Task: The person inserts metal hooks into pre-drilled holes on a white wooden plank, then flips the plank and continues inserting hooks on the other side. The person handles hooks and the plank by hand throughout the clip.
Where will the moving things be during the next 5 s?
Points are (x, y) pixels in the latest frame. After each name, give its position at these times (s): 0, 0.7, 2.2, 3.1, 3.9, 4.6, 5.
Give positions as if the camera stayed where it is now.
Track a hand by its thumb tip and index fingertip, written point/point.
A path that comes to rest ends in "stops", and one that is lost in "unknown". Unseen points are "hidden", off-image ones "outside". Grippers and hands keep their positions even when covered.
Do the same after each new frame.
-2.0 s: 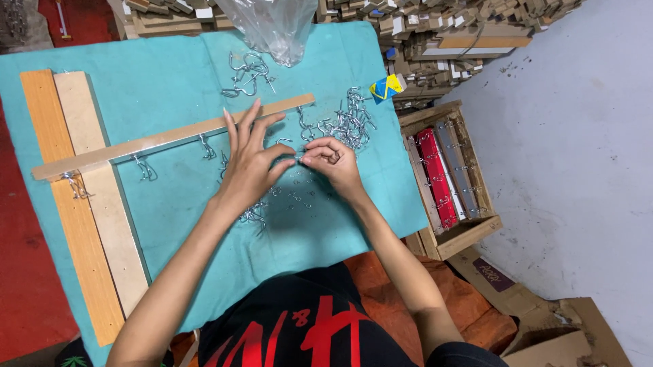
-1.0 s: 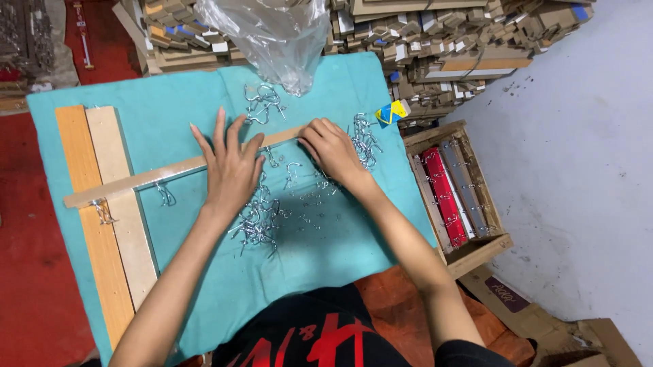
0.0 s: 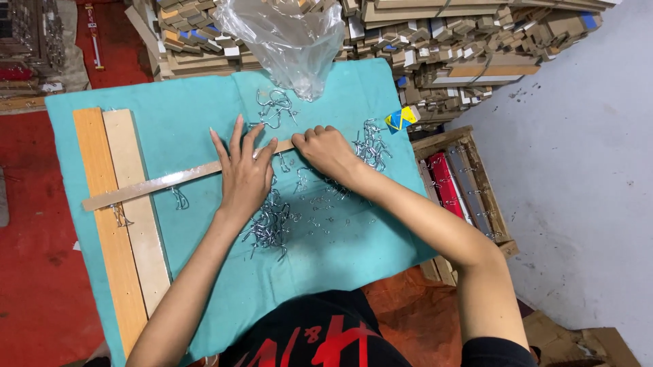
left hand: (267, 158)/(276, 143) (265, 158)/(274, 142) (265, 160)/(276, 145) (265, 159)/(274, 143) (264, 159)/(275, 142) (263, 156)/(252, 144) (262, 154)/(254, 139)

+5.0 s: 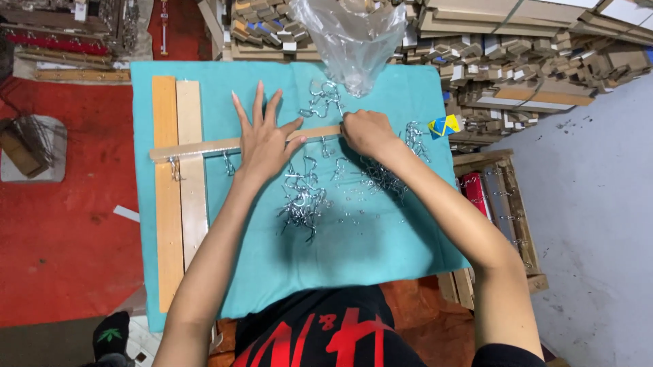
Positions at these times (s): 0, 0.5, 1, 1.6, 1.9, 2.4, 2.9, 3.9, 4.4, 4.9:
right hand: (349, 128)/(352, 129) (353, 130)/(356, 137) (350, 133)/(353, 138) (350, 131)/(344, 128) (344, 130)/(346, 134) (340, 128)/(347, 128) (346, 141)/(349, 143) (347, 138)/(347, 139) (350, 132)/(346, 132) (348, 142)/(348, 139)

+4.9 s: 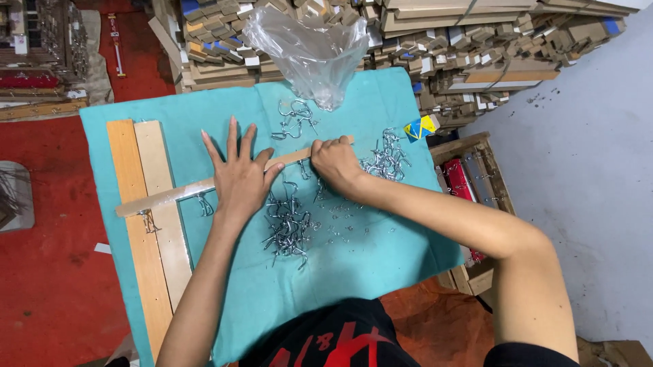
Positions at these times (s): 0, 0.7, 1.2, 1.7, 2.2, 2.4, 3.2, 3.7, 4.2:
wooden plank with metal hooks: (237, 175) (237, 175) (236, 177) (238, 172) (240, 176) (239, 172) (239, 170) (296, 154) (304, 157)
left hand: (287, 162)/(272, 152) (287, 161)/(271, 151) (287, 162)/(271, 152) (285, 163)/(270, 150) (261, 175)/(241, 174) (261, 175)/(240, 172) (264, 173)/(240, 171) (315, 153)/(297, 151) (288, 164)/(279, 164)
right hand: (327, 157)/(327, 153) (325, 152)/(324, 157) (325, 150)/(320, 147) (325, 149)/(327, 148) (327, 147)/(326, 145) (325, 148)/(323, 145) (328, 148)/(330, 149) (352, 136)/(352, 134) (346, 244)/(344, 229)

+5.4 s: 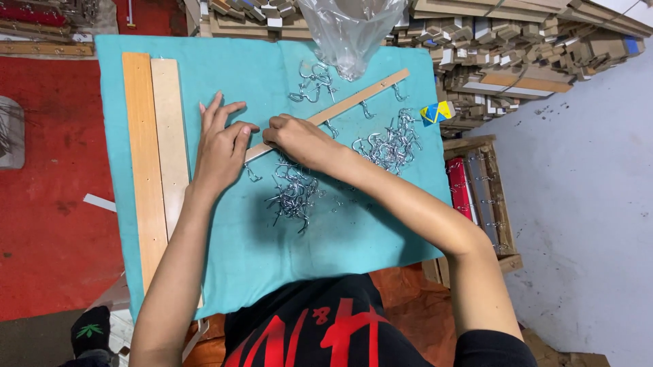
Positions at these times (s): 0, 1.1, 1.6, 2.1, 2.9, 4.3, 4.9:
left hand: (248, 125)/(257, 130) (249, 124)/(257, 128) (250, 125)/(258, 128) (259, 134)/(260, 132) stops

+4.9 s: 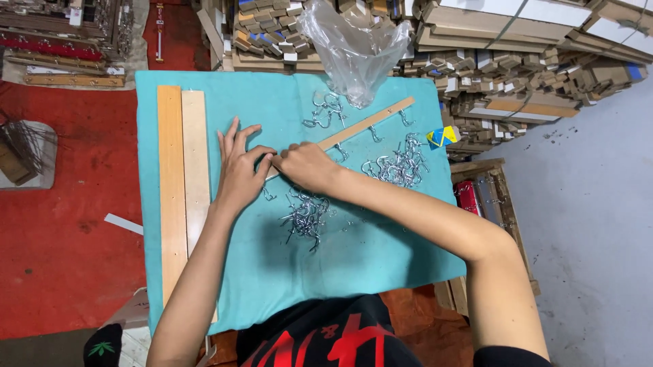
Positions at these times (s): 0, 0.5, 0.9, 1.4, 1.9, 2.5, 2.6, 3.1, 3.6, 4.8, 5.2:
right hand: (283, 162)/(283, 165) (283, 171)/(275, 160) (286, 169)/(288, 172) (289, 171)/(288, 172) (284, 170)/(289, 178) (288, 164)/(288, 169) (288, 165)/(286, 166) (283, 168)/(281, 169) (286, 162)/(286, 167) (283, 170)/(279, 166) (280, 165)/(281, 168)

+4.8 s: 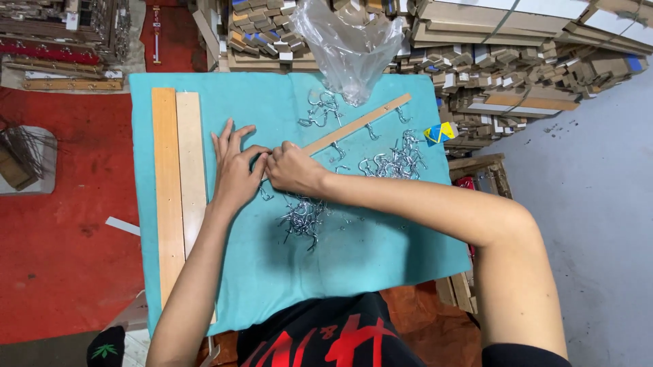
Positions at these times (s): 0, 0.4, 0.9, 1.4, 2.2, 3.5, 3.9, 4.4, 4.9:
wooden plank with metal hooks: (313, 149) (313, 148) (313, 148) (313, 147) (314, 147) (312, 148) (313, 147) (312, 145) (324, 141)
left hand: (266, 155)/(270, 154) (268, 155)/(271, 156) (266, 154)/(269, 153) (267, 152)/(271, 153) (262, 151)/(266, 148) (263, 152)/(267, 149) (263, 150)/(268, 148) (265, 149)/(268, 147) (291, 167)/(283, 164)
right hand: (280, 169)/(276, 165) (277, 163)/(278, 167) (286, 166)/(281, 162) (286, 169)/(288, 170) (287, 164)/(284, 163) (285, 168)/(277, 165) (282, 165)/(283, 166) (277, 162)/(286, 175) (344, 149)/(333, 146)

